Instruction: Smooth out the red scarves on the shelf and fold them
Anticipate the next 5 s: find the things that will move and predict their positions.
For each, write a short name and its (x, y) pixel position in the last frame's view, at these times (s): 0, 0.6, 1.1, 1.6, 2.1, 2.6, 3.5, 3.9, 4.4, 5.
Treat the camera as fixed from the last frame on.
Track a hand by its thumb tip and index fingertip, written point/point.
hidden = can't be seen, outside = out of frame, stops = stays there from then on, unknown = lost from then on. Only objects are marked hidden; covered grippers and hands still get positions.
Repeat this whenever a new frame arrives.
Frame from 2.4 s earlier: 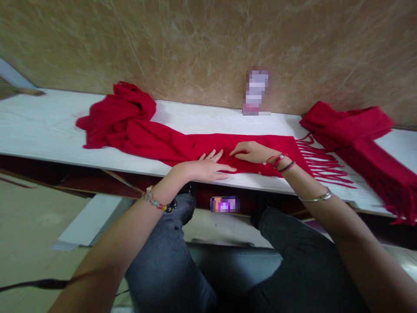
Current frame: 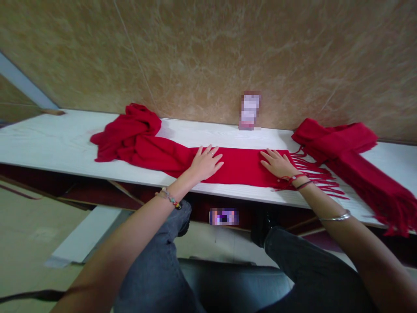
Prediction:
left hand: (221, 161)/(220, 154) (172, 152)/(181, 152) (154, 156)/(158, 152) (158, 164)/(165, 157) (171, 161)/(179, 157) (183, 168)/(186, 168) (197, 168)/(199, 170) (200, 169)/(203, 169) (202, 173)/(210, 172) (204, 194)/(210, 173)
right hand: (261, 161)/(259, 152) (231, 170)/(227, 161) (231, 169)/(227, 161) (232, 169)/(228, 161) (232, 165)/(229, 157) (219, 178)/(213, 174) (224, 170)/(222, 172) (225, 170)/(224, 174) (223, 177)/(216, 178) (216, 166)/(208, 170)

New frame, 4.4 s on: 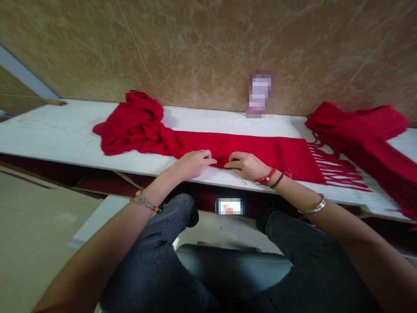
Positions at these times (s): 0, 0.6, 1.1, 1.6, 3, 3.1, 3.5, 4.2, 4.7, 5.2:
left hand: (207, 163)/(216, 162) (211, 185)/(216, 164) (211, 187)/(216, 164) (210, 188)/(216, 164) (219, 164)/(220, 165) (218, 163)/(220, 165) (218, 160)/(220, 163) (220, 164)/(221, 166) (222, 164)/(223, 165) (222, 164)/(226, 166)
right hand: (230, 167)/(223, 168) (222, 156)/(213, 160) (221, 155)/(213, 150) (219, 152)/(212, 143) (242, 168)/(236, 165) (240, 167)/(237, 166) (243, 164)/(243, 169) (240, 169)/(237, 168) (241, 166)/(240, 169) (242, 168)/(235, 171)

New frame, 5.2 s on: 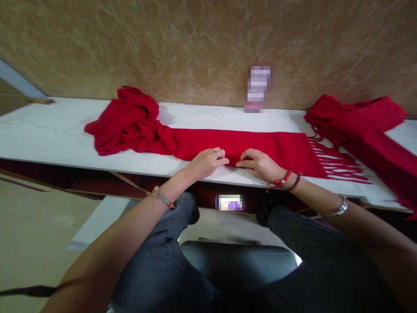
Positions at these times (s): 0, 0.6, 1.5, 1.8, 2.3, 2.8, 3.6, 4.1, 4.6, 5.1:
left hand: (222, 161)/(225, 163) (223, 168)/(224, 167) (228, 169)/(224, 164) (227, 170)/(225, 164) (223, 171)/(227, 162) (223, 173)/(227, 160) (223, 172)/(229, 159) (222, 165)/(228, 157) (232, 153)/(235, 143) (215, 145)/(215, 136)
right hand: (242, 165)/(235, 167) (240, 168)/(233, 168) (236, 151)/(230, 152) (239, 148)/(229, 146) (234, 148)/(226, 141) (236, 145)/(228, 139) (251, 137)/(247, 130) (252, 137)/(249, 131) (248, 139)/(244, 133) (246, 140)/(243, 134)

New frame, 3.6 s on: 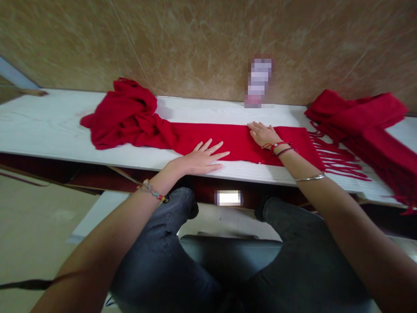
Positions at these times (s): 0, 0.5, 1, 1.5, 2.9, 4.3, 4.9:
red fringed scarf: (200, 136) (201, 137) (201, 137) (207, 141) (199, 140) (205, 142) (207, 143)
left hand: (222, 167)/(228, 154) (222, 160)/(227, 153) (231, 148)/(235, 138) (214, 140)/(215, 131) (215, 140)/(215, 131) (230, 139)/(233, 128) (231, 141)/(232, 129)
right hand: (251, 132)/(247, 125) (251, 132)/(248, 127) (248, 135)/(244, 129) (246, 136)/(243, 129) (249, 135)/(244, 132) (240, 161)/(231, 149) (242, 155)/(233, 149)

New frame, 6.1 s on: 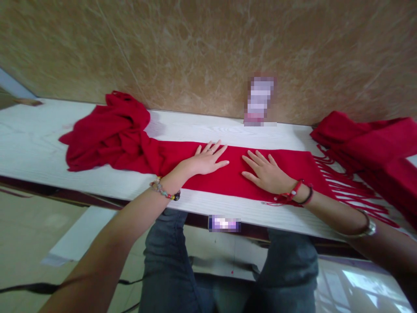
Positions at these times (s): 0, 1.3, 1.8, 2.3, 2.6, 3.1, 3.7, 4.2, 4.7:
left hand: (228, 163)/(226, 147) (221, 155)/(220, 144) (221, 156)/(219, 144) (218, 157)/(216, 145) (176, 153)/(177, 143) (175, 161)/(184, 152) (125, 160)/(139, 158) (115, 151)/(126, 149) (127, 164)/(147, 160)
right hand: (242, 174)/(240, 157) (296, 163)/(289, 159) (233, 155)/(237, 141) (233, 156)/(232, 146) stops

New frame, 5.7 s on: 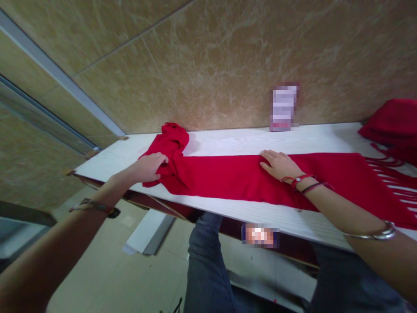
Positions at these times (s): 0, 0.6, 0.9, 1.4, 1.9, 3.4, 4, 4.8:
red fringed scarf: (223, 177) (223, 173) (222, 161) (223, 165) (224, 166) (231, 167) (234, 164) (236, 164)
left hand: (157, 175)/(168, 170) (179, 169)/(185, 171) (187, 158)/(194, 158) (178, 170)/(183, 173) (174, 173)/(178, 177) (230, 165)/(233, 156) (232, 175)/(236, 169) (238, 185)/(239, 177)
right hand: (262, 163)/(260, 155) (264, 161)/(260, 155) (268, 153)/(266, 147) (266, 155)/(264, 146) (267, 155)/(264, 148) (250, 188)/(239, 170) (252, 190)/(243, 183) (255, 181)/(255, 183)

